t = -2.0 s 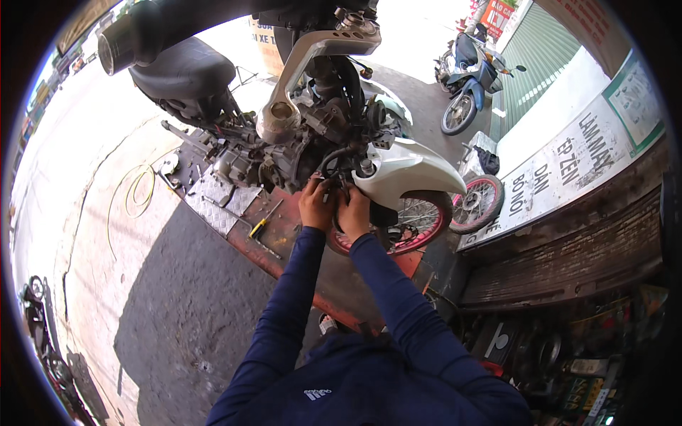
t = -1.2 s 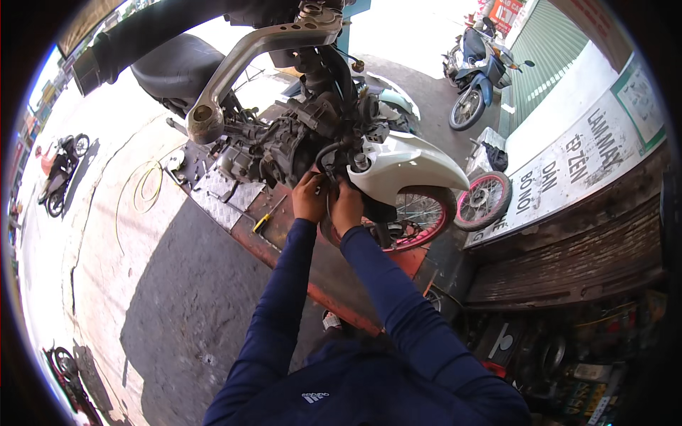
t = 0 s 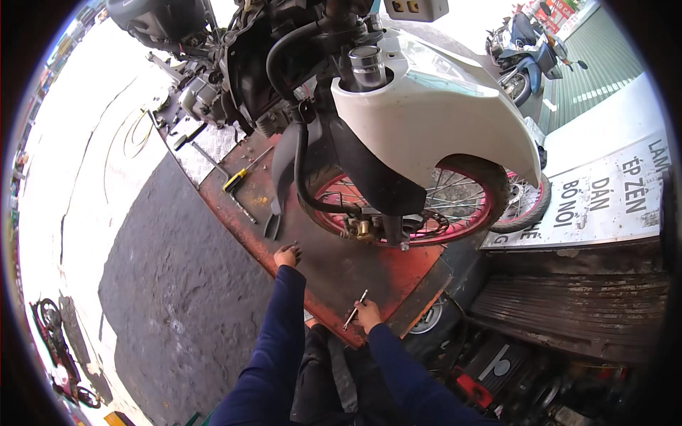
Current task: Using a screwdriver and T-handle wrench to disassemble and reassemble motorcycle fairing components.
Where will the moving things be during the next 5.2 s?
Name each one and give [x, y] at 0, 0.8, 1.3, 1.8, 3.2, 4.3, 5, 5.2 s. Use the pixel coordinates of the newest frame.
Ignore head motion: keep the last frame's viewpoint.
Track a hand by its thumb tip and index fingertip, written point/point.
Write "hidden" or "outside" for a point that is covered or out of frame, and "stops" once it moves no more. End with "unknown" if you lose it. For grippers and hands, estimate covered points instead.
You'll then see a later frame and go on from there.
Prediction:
white front fender: [437, 117] [437, 117] [437, 117] [437, 117] [437, 117] [437, 117] [424, 190] [423, 187]
L-shaped metal socket wrench: [356, 310] [333, 291] stops
pink-rimmed front wheel with brake disc: [416, 213] [416, 213] [416, 213] [416, 213] [477, 230] [562, 116] stops
small metal bolts and clip: [295, 250] [385, 308] [481, 347] hidden hidden hidden hidden hidden
left hand: [293, 246]/[293, 243] [308, 361]/[304, 360] [444, 352]/[434, 352] [453, 309]/[450, 309] [489, 245]/[471, 254] [386, 243]/[379, 235] [357, 180]/[356, 174] [364, 179]/[370, 171]
right hand: [356, 301]/[355, 303] [391, 302]/[386, 299] [497, 332]/[487, 338] [505, 222]/[501, 210] [548, 245]/[527, 245] [475, 106]/[463, 119] [408, 109]/[388, 138] [410, 111]/[398, 145]

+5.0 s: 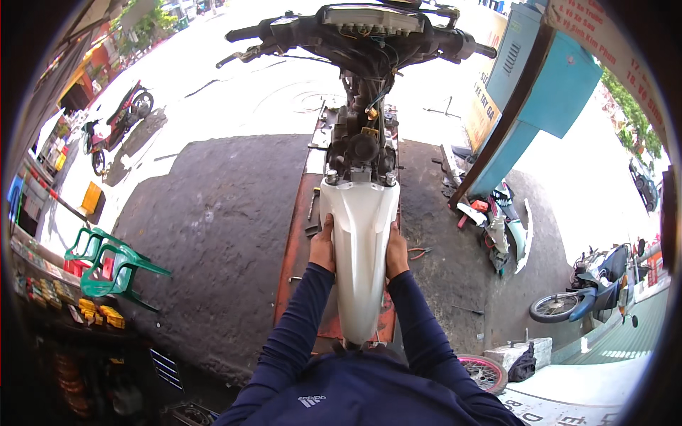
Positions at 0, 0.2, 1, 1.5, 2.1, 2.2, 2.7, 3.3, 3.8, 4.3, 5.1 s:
white front fender: [360, 256] [360, 250] [384, 228] [370, 216] [379, 207] [377, 207] [387, 202] [395, 199] [404, 195] [397, 195] [322, 230]
pink-rimmed front wheel with brake disc: [414, 245] [414, 245] [414, 245] [414, 245] [414, 245] [414, 245] [414, 245] [414, 245] [414, 245] [414, 245] [322, 291]
left hand: [329, 216]/[341, 222] [329, 216]/[344, 224] [338, 250]/[324, 246] [331, 280]/[305, 245] [352, 242]/[361, 191] [351, 243]/[365, 190] [348, 244]/[365, 195] [347, 243]/[362, 198] [348, 239]/[357, 193] [341, 244]/[348, 194] [273, 311]/[274, 307]
right hand: [394, 224]/[379, 230] [393, 225]/[380, 237] [385, 243]/[376, 251] [343, 257]/[351, 261] [364, 240]/[368, 234] [369, 223]/[370, 212] [373, 207]/[361, 185] [371, 210]/[361, 183] [369, 207]/[361, 184] [381, 183]/[373, 179] [326, 318]/[327, 306]

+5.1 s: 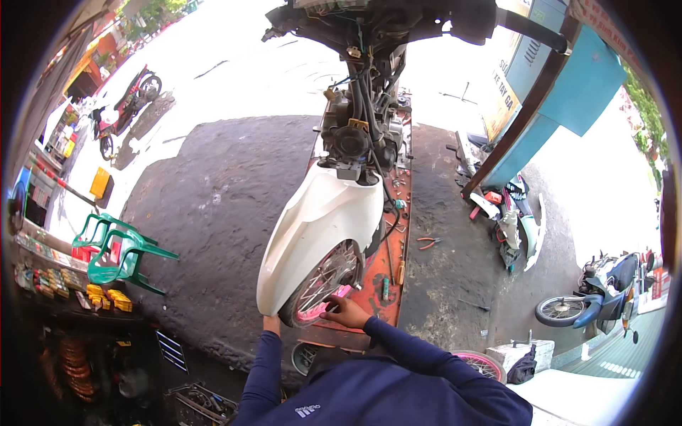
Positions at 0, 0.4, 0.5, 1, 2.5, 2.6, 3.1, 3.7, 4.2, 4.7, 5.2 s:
white front fender: [314, 229] [314, 229] [314, 229] [314, 229] [339, 236] [339, 231] [343, 228] [307, 236] [348, 227] [372, 227] [365, 221]
pink-rimmed front wheel with brake disc: [323, 285] [339, 345] [342, 297] [377, 291] [373, 279] stops
black plastic inner mudguard: [375, 236] hidden hidden hidden [362, 217] [365, 213] [364, 213] [360, 216] [344, 232] stops
left hand: [273, 302]/[275, 298] [328, 326]/[331, 322] [343, 330]/[343, 326] [394, 333]/[389, 323] [358, 218]/[363, 223] [356, 211]/[365, 222] [353, 211]/[361, 225] [350, 219]/[354, 227] [352, 220]/[356, 184] [350, 217]/[365, 178] [369, 179]/[367, 182]
right hand: [324, 315]/[327, 302] [345, 340]/[346, 318] [351, 344]/[353, 324] [396, 341]/[408, 329] [354, 195]/[360, 189] [352, 194]/[358, 187] [361, 197]/[361, 186] [350, 205]/[347, 193] [379, 247]/[380, 241] [387, 242]/[390, 238] [389, 244]/[394, 237]

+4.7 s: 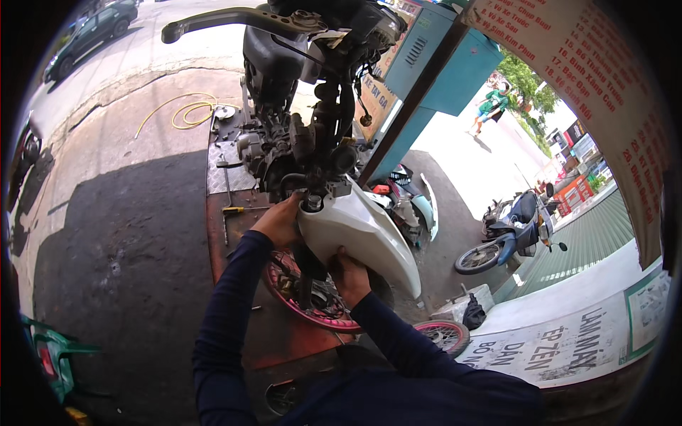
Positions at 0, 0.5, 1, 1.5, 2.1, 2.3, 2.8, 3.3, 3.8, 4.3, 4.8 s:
white front fender: [360, 232] [359, 232] [360, 233] [360, 235] [349, 235] [345, 239] [338, 251] [328, 258] [296, 272] [284, 268] [287, 270]
pink-rimmed front wheel with brake disc: [314, 290] [314, 290] [314, 290] [314, 290] [314, 290] [314, 290] [314, 290] [335, 317] [332, 321] [311, 322] [306, 328]
left hand: [303, 238]/[305, 195] [317, 195]/[307, 200] [316, 201]/[317, 192] [319, 198]/[311, 192] [302, 199]/[296, 198] [299, 201]/[293, 201] [294, 204]/[286, 210] [291, 202]/[284, 201] [264, 190]/[265, 192] [260, 185]/[262, 192] [256, 184]/[256, 194]
right hand: [343, 249]/[342, 246] [345, 251]/[343, 243] [349, 249]/[344, 243] [351, 252]/[343, 248] [391, 225]/[378, 239] [383, 222]/[366, 235] [374, 223]/[358, 238] [364, 296]/[350, 293] [333, 327]/[321, 321] [315, 315]/[317, 315] [332, 252]/[335, 204]

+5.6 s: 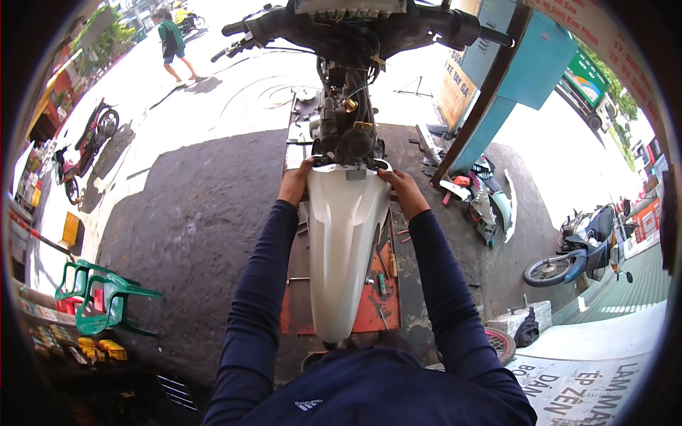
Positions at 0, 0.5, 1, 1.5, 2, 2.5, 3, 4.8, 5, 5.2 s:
white front fender: [343, 245] [356, 247] [355, 247] [361, 245] [368, 244] [336, 241] [323, 235] [349, 246] [357, 242] [371, 241]
left hand: [309, 162]/[313, 167] [317, 169]/[316, 172] [312, 170]/[315, 172] [319, 167]/[319, 178] [327, 167]/[322, 182] [299, 159]/[306, 166] [273, 201]/[283, 201] [319, 218]/[311, 212] [319, 215]/[314, 213] [324, 213]/[316, 207]
right hand: [383, 170]/[380, 176] [389, 165]/[383, 172] [387, 161]/[383, 170] [390, 160]/[386, 169] [399, 157]/[390, 168] [384, 207]/[383, 199] [378, 228]/[384, 211] [376, 215]/[385, 206] [378, 212]/[389, 208] [386, 208]/[391, 209]

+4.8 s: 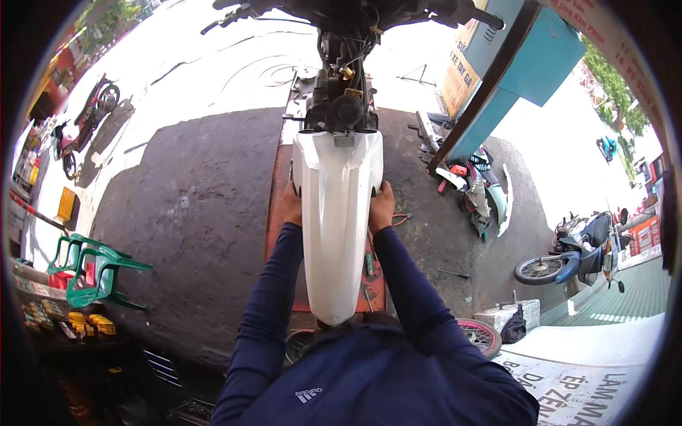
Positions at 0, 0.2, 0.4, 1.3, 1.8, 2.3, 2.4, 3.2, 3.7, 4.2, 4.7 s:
white front fender: [336, 218] [344, 215] [358, 215] [350, 219] [333, 224] [328, 226] [329, 223] [332, 224] [335, 223] stops
left hand: [307, 188]/[300, 183] [307, 185]/[302, 183] [312, 183]/[304, 177] [308, 184]/[303, 180] [309, 186]/[302, 183] [297, 190]/[295, 184] [290, 182]/[292, 181] [300, 133]/[304, 142] stops
right hand: [364, 189]/[374, 180] [367, 186]/[379, 183] [376, 184]/[381, 185] [372, 181]/[377, 176] [369, 185]/[372, 180] [368, 198]/[372, 189] [374, 202]/[377, 191] [377, 139]/[372, 149] [377, 135]/[369, 147] [377, 138]/[369, 138] [378, 138]/[371, 140]

